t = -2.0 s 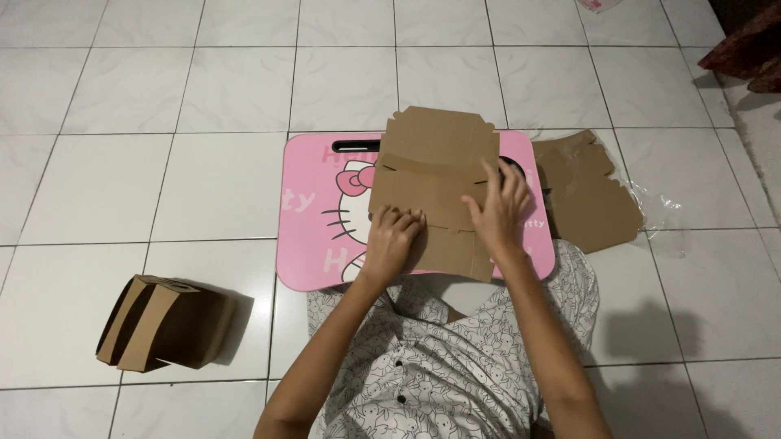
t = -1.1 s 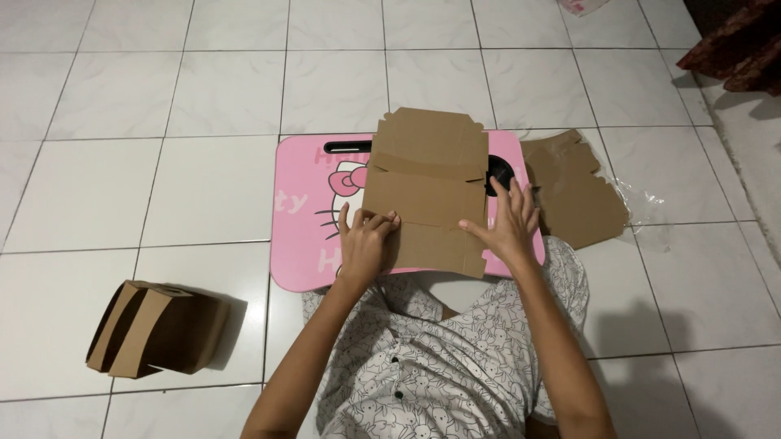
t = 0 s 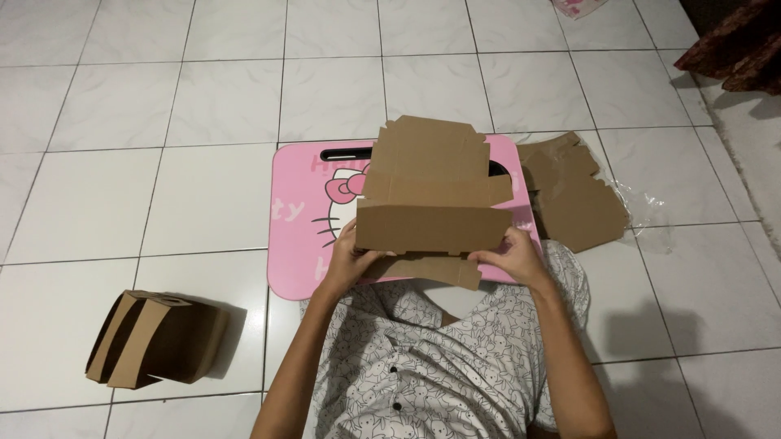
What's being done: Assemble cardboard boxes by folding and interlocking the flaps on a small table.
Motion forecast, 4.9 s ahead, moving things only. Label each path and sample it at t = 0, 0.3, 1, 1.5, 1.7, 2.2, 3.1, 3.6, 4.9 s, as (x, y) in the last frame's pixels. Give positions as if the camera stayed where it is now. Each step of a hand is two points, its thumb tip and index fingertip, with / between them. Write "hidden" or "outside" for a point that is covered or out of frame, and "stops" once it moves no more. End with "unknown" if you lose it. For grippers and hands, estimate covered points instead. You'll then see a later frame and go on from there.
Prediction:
brown cardboard box blank: (434, 217) (427, 201) (423, 196) (422, 195) (421, 199) (423, 197) (400, 170) (397, 177) (430, 181)
left hand: (387, 249)/(384, 240) (391, 240)/(386, 233) (399, 222)/(379, 196) (404, 240)/(412, 235) (403, 241)/(409, 239) (392, 242)/(398, 240) (396, 211)/(388, 174) (375, 183)/(359, 193) (407, 225)/(400, 221)
right hand: (477, 259)/(485, 242) (469, 242)/(477, 224) (457, 219)/(485, 184) (414, 232)/(447, 177) (421, 236)/(454, 178) (459, 234)/(479, 183) (488, 184)/(479, 157) (436, 199)/(450, 165) (454, 231)/(450, 223)

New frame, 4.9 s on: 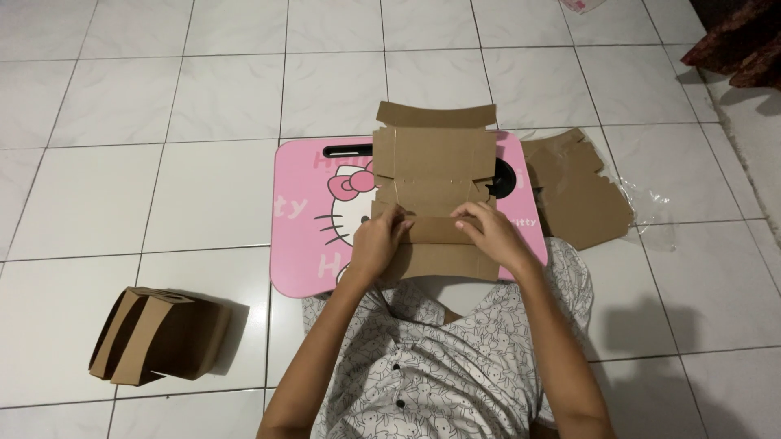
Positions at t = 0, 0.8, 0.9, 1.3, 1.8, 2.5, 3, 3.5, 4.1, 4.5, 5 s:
left hand: (411, 222)/(403, 217) (413, 247)/(418, 243) (406, 245)/(410, 242) (389, 245)/(396, 241) (383, 252)/(388, 230) (422, 219)/(403, 188) (418, 205)/(413, 195) (417, 208)/(411, 202) (388, 199)/(384, 198) (392, 201)/(388, 200) (396, 201)/(391, 200)
right hand: (458, 228)/(454, 219) (429, 239)/(439, 201) (434, 240)/(444, 202) (466, 241)/(474, 202) (422, 227)/(425, 209) (447, 203)/(449, 201) (444, 200)/(445, 200) (435, 204)/(437, 200) (488, 194)/(510, 187) (470, 200)/(480, 196) (468, 204)/(472, 206)

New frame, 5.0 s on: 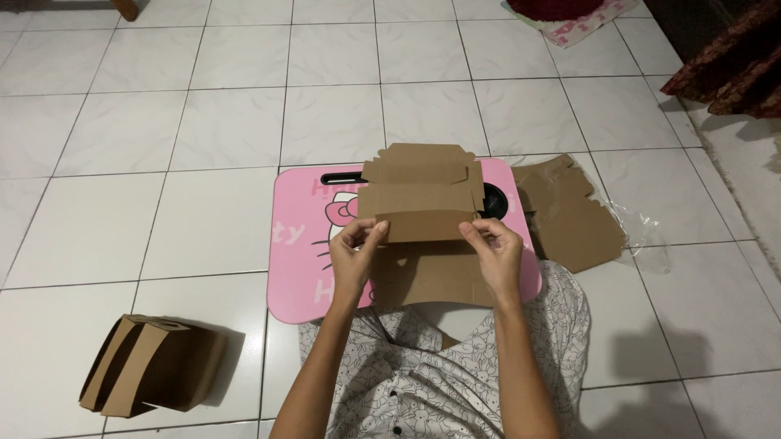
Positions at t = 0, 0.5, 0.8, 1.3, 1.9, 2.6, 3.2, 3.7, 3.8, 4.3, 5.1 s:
brown cardboard box blank: (420, 207) (422, 211) (416, 212) (421, 214) (435, 211) (424, 201) (424, 205) (423, 205) (427, 205) (425, 195) (442, 183)
left hand: (388, 223)/(384, 223) (389, 228)/(382, 224) (381, 220)/(381, 221) (388, 221)/(381, 218) (411, 234)/(364, 193) (381, 218)/(389, 218) (394, 218)/(399, 226) (383, 211)/(391, 206) (388, 211)/(395, 208) (391, 215)/(387, 216) (400, 226)/(393, 226)
right hand: (457, 226)/(462, 228) (469, 218)/(466, 221) (463, 230)/(468, 221) (462, 226)/(473, 222) (487, 213)/(498, 213) (482, 209)/(497, 183) (441, 213)/(452, 203) (461, 207)/(460, 218) (466, 203)/(468, 208) (459, 222)/(466, 216) (477, 203)/(481, 202)

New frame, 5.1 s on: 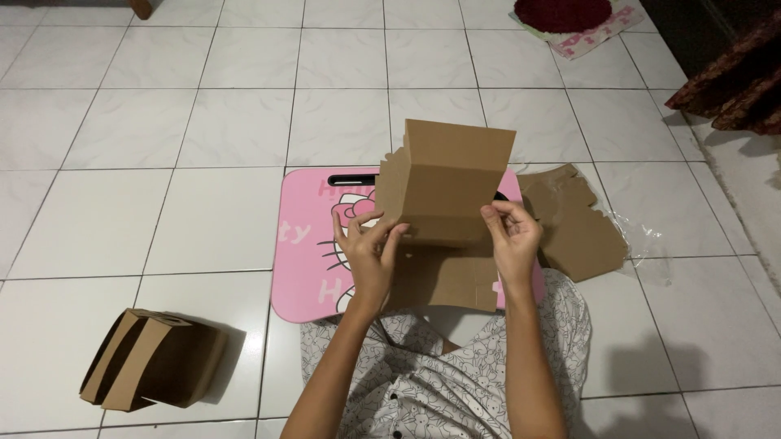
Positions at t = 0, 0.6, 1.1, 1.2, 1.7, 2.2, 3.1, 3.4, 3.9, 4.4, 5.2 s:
brown cardboard box blank: (449, 185) (427, 184) (431, 182) (429, 182) (451, 176) (437, 185) (427, 211) (423, 207) (420, 200) (436, 196) (432, 205)
left hand: (407, 226)/(399, 226) (395, 223)/(390, 222) (395, 224)/(389, 222) (391, 224)/(386, 223) (395, 232)/(359, 206) (402, 239)/(407, 231) (380, 216)/(383, 206) (376, 217)/(385, 210) (387, 223)/(387, 220) (381, 240)/(361, 218) (396, 242)/(394, 233)
right hand: (484, 206)/(488, 205) (465, 214)/(474, 199) (468, 217)/(475, 213) (465, 221)/(474, 213) (495, 203)/(494, 207) (483, 203)/(486, 198) (465, 219)/(463, 224) (464, 214)/(471, 215) (458, 232)/(465, 230) (481, 216)/(481, 219) (476, 214)/(479, 210)

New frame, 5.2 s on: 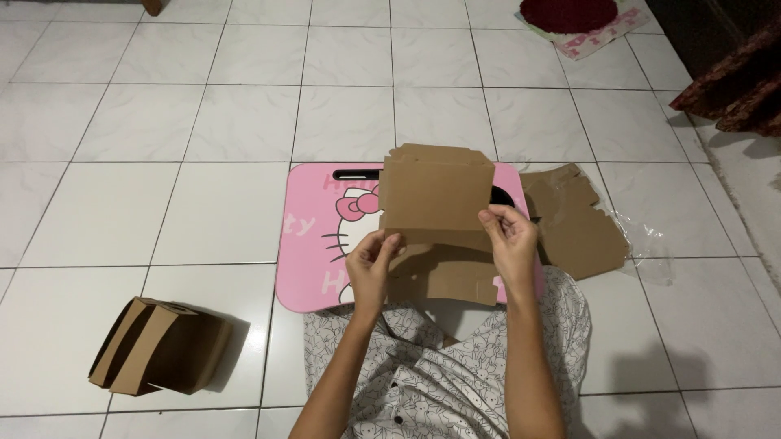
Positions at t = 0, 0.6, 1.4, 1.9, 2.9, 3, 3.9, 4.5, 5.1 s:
brown cardboard box blank: (437, 201) (407, 186) (422, 195) (441, 166) (432, 202) (431, 200) (408, 224) stops
left hand: (400, 237)/(399, 228) (393, 234)/(393, 231) (394, 237)/(395, 235) (416, 249)/(414, 240) (415, 236)/(414, 237) (413, 232)/(415, 234) (418, 229)/(424, 231) (415, 235)/(421, 236) (417, 230)/(420, 227)
right hand: (480, 210)/(484, 207) (458, 224)/(466, 208) (470, 219)/(474, 220) (476, 223)/(463, 224) (432, 246)/(444, 226) (432, 241)/(447, 225) (444, 243)/(429, 237) (448, 242)/(434, 237) (444, 245)/(429, 242)

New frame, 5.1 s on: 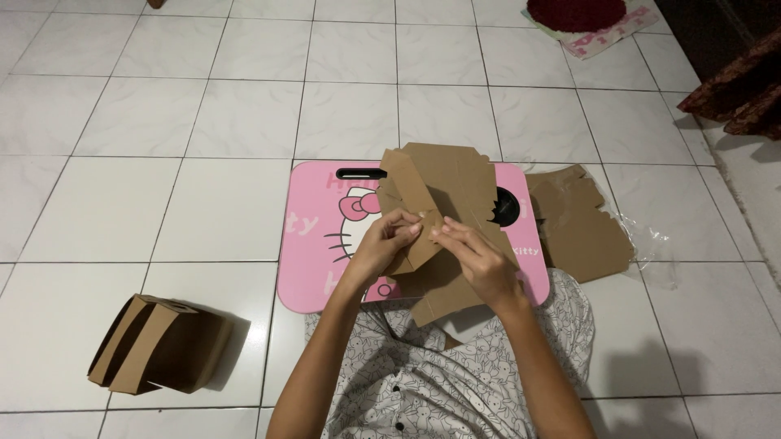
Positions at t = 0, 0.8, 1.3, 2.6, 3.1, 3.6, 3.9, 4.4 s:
brown cardboard box blank: (412, 217) (407, 217) (404, 209) (392, 219) (394, 222) (391, 221) (390, 235) (402, 239)
left hand: (421, 226)/(424, 223) (419, 227)/(419, 220) (411, 207)/(407, 210) (429, 219)/(412, 211) (428, 224)/(405, 212) (429, 236)/(410, 227) (437, 238)/(413, 235) (446, 243)/(427, 234)
right hand: (448, 241)/(433, 238) (435, 247)/(420, 239) (401, 265)/(414, 225) (445, 230)/(452, 233) (447, 235)/(453, 230) (443, 237)/(452, 239) (440, 238)/(446, 233) (437, 282)/(438, 209)

